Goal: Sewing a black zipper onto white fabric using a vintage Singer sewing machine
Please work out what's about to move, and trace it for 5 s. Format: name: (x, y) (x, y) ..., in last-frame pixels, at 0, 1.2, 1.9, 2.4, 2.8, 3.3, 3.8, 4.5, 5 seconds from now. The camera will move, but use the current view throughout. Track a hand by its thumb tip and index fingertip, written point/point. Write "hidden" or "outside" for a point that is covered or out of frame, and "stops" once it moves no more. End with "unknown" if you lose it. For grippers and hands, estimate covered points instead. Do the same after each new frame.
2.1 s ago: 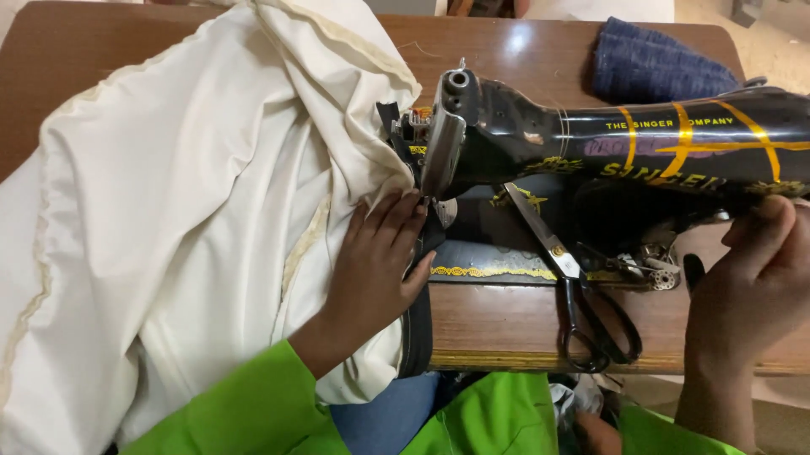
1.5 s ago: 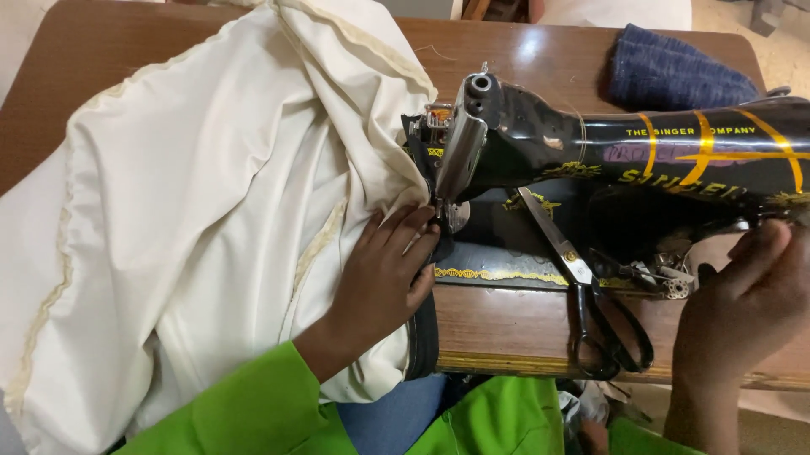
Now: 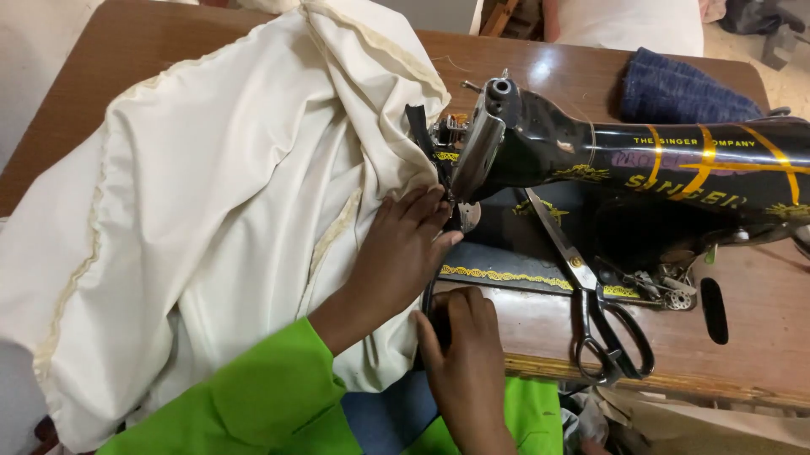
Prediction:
white fabric garment: (247, 215) (260, 207) (268, 207) (271, 212) (275, 212) (273, 219) (274, 224) (263, 225) (270, 216)
black zipper: (445, 240) (435, 271) (460, 269) (445, 268) (454, 220) (434, 252) (442, 267) (444, 250) (446, 253)
left hand: (459, 238)/(449, 209) (429, 232)/(441, 224) (442, 236)/(464, 239) (383, 241)/(409, 233) (511, 315)/(485, 248) (386, 306)/(394, 288) (439, 324)/(415, 313) (424, 298)/(400, 289) (431, 302)/(438, 304)
right hand: (418, 315)/(434, 314) (459, 264)/(467, 251) (459, 271)/(453, 259) (463, 309)/(457, 307) (434, 342)/(441, 345) (425, 348)/(433, 338) (411, 379)/(409, 363) (413, 370)/(407, 337) (423, 325)/(411, 298)

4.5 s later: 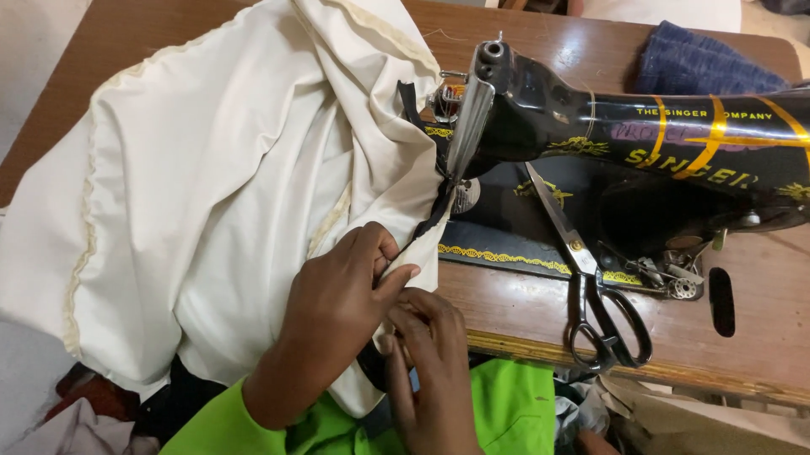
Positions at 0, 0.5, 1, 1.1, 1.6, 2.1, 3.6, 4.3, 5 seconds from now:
white fabric garment: (243, 190) (253, 182) (250, 183) (252, 185) (265, 194) (262, 194) (245, 166) (242, 168) (227, 179)
black zipper: (429, 224) (433, 227) (429, 224) (431, 225) (446, 225) (439, 231) (446, 216) (451, 212) (447, 205)
left hand: (409, 272)/(384, 262) (413, 276)/(419, 277) (402, 266)/(426, 239) (395, 266)/(427, 238) (418, 246)/(440, 228) (429, 244)/(437, 231) (435, 216)/(445, 190) (437, 199)/(445, 171) (433, 191)/(437, 166)
right hand: (388, 341)/(385, 309) (407, 299)/(398, 273) (447, 224)/(447, 226) (447, 226)/(451, 227) (454, 227)/(453, 230) (448, 228)/(450, 230) (456, 204)/(447, 207) (457, 193)/(453, 192) (456, 188)/(452, 180)

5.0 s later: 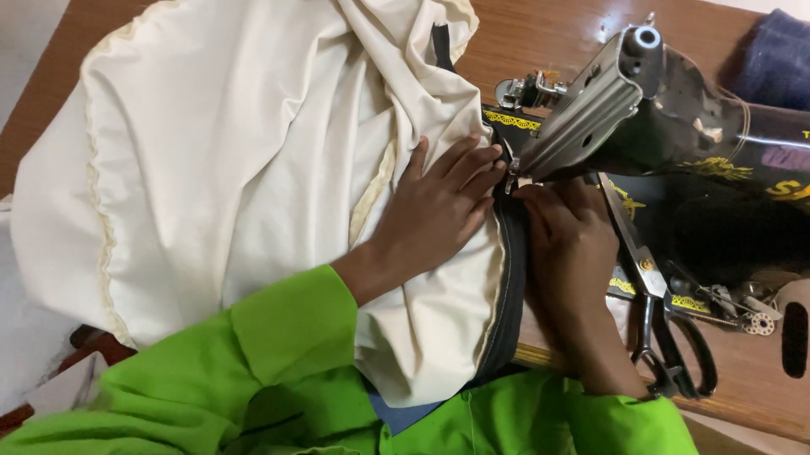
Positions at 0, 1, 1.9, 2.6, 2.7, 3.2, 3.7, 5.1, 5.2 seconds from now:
white fabric garment: (266, 164) (294, 170) (297, 202) (304, 254) (294, 249) (277, 229) (270, 218) (309, 158) (310, 156)
black zipper: (509, 215) (503, 229) (489, 265) (506, 264) (501, 257) (507, 254) (522, 219) (520, 231) (521, 229)
left hand: (495, 198)/(503, 170) (445, 250)/(432, 181) (435, 238)/(446, 179) (480, 356)/(502, 319) (475, 335)/(470, 293) (450, 332)/(477, 309) (460, 271)/(467, 261) (516, 161)/(521, 153) (516, 162)/(521, 152)
right hand: (522, 197)/(518, 187) (484, 307)/(483, 299) (444, 313)/(449, 289) (447, 355)/(434, 350) (448, 360)/(417, 357) (443, 373)/(453, 340) (492, 357)/(477, 315) (522, 287)/(507, 279) (521, 285)/(509, 277)

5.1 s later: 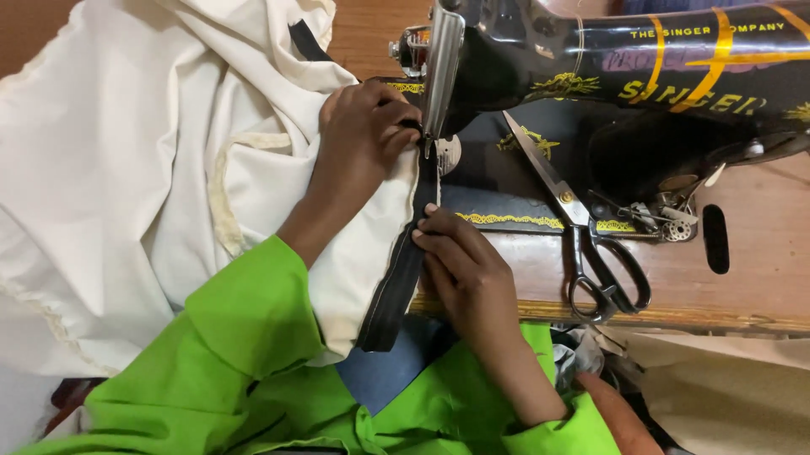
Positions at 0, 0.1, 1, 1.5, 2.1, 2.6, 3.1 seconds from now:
white fabric garment: (196, 164) (196, 162) (165, 174) (134, 190) (140, 200) (145, 193) (165, 209)
black zipper: (427, 196) (427, 193) (417, 183) (406, 182) (411, 183) (421, 196) (425, 206)
left hand: (416, 131)/(417, 123) (417, 132)/(418, 122) (409, 110)/(406, 111) (382, 104)/(394, 100) (380, 97)/(387, 94) (374, 94)/(385, 94) (384, 92)/(387, 91)
right hand: (430, 247)/(415, 242) (429, 245)/(417, 240) (422, 225)/(409, 221) (422, 218)/(404, 213) (419, 203)/(405, 201) (435, 191)/(420, 188) (443, 199)/(430, 195)

